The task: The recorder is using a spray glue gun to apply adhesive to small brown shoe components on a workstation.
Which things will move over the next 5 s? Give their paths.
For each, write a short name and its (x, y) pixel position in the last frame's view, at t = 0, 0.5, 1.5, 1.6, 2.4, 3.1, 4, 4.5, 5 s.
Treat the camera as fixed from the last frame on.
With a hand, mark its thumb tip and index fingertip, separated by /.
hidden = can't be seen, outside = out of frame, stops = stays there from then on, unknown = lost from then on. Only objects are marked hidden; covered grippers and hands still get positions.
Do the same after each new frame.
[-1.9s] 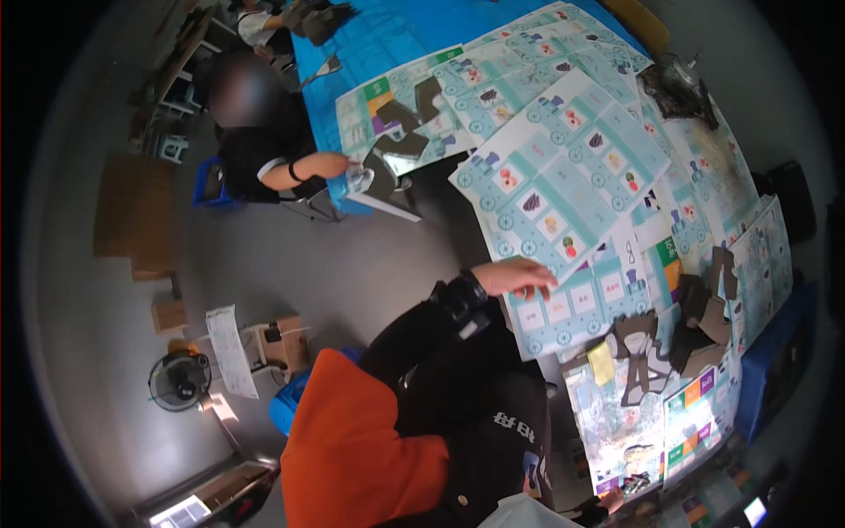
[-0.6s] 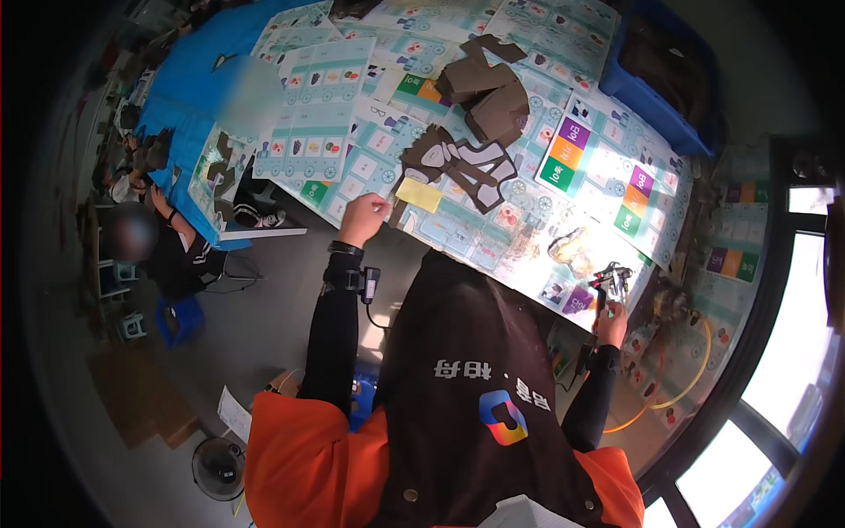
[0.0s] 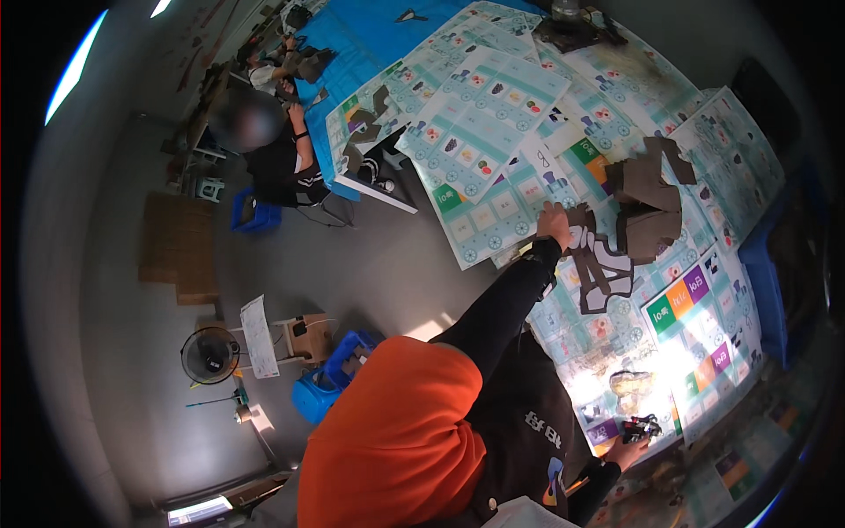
black spray glue gun: (640, 429) (640, 428) (642, 446) (641, 446) (643, 433) (622, 397) (619, 388) stops
yellow card: (540, 262) (540, 262) (540, 262) (540, 262) (541, 314) (580, 366) stops
brown Y-shaped shoe piece with white patch: (576, 231) (575, 232) (614, 342) stops
left hand: (568, 232)/(559, 214) (564, 221)/(559, 220) (619, 318)/(624, 309) (612, 306)/(616, 294) (539, 309)/(541, 307) (579, 362)/(570, 355) stops
right hand: (625, 435)/(648, 432) (624, 436)/(645, 434) (630, 452)/(641, 449) (629, 451)/(641, 448) (628, 443)/(639, 434) (615, 412)/(625, 398) (616, 404)/(617, 394) stops

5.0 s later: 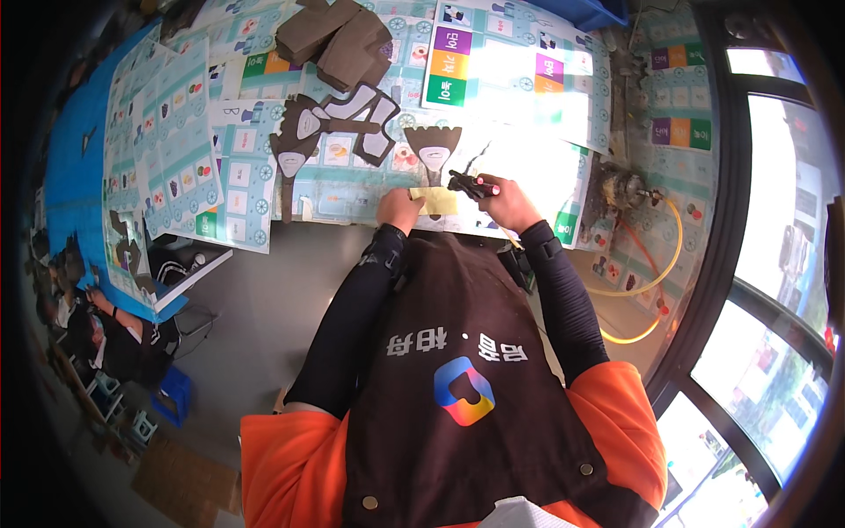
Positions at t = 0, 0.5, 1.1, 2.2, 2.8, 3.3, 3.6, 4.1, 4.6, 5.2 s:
black spray glue gun: (470, 186) (487, 162) (486, 169) (466, 169) (452, 148) (447, 142) (458, 163) (462, 162) (467, 163) (555, 182)
yellow card: (433, 201) (434, 201) (434, 201) (434, 201) (435, 200) (434, 200) (433, 200) (433, 201) (433, 200) (295, 184)
right hand: (487, 196)/(478, 184) (495, 177)/(491, 166) (499, 181)/(496, 170) (477, 182)/(473, 169) (463, 160)/(458, 145) (463, 155)/(454, 144) (471, 166)/(464, 158) (473, 165)/(465, 158) (480, 173)/(474, 162) (553, 205)/(569, 182)

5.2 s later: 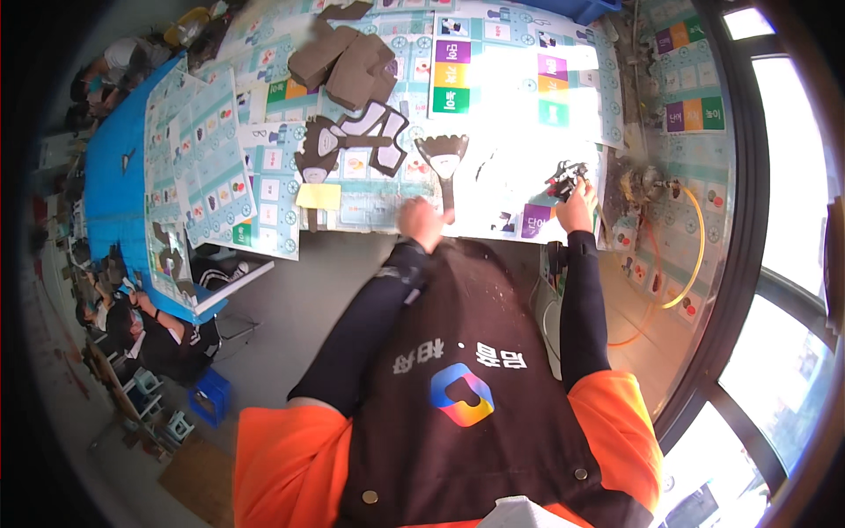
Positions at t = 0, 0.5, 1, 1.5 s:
black spray glue gun: (568, 181) (575, 201) (571, 195) hidden
brown Y-shaped shoe piece with white patch: (444, 162) (445, 171) (275, 145) (96, 178)
left hand: (444, 211)/(420, 207) (444, 205)/(443, 204) (234, 136)/(241, 139) (107, 186)/(113, 182)
right hand: (566, 204)/(581, 180) (585, 246)/(592, 238) (558, 260)/(564, 252) (469, 287)/(476, 286)

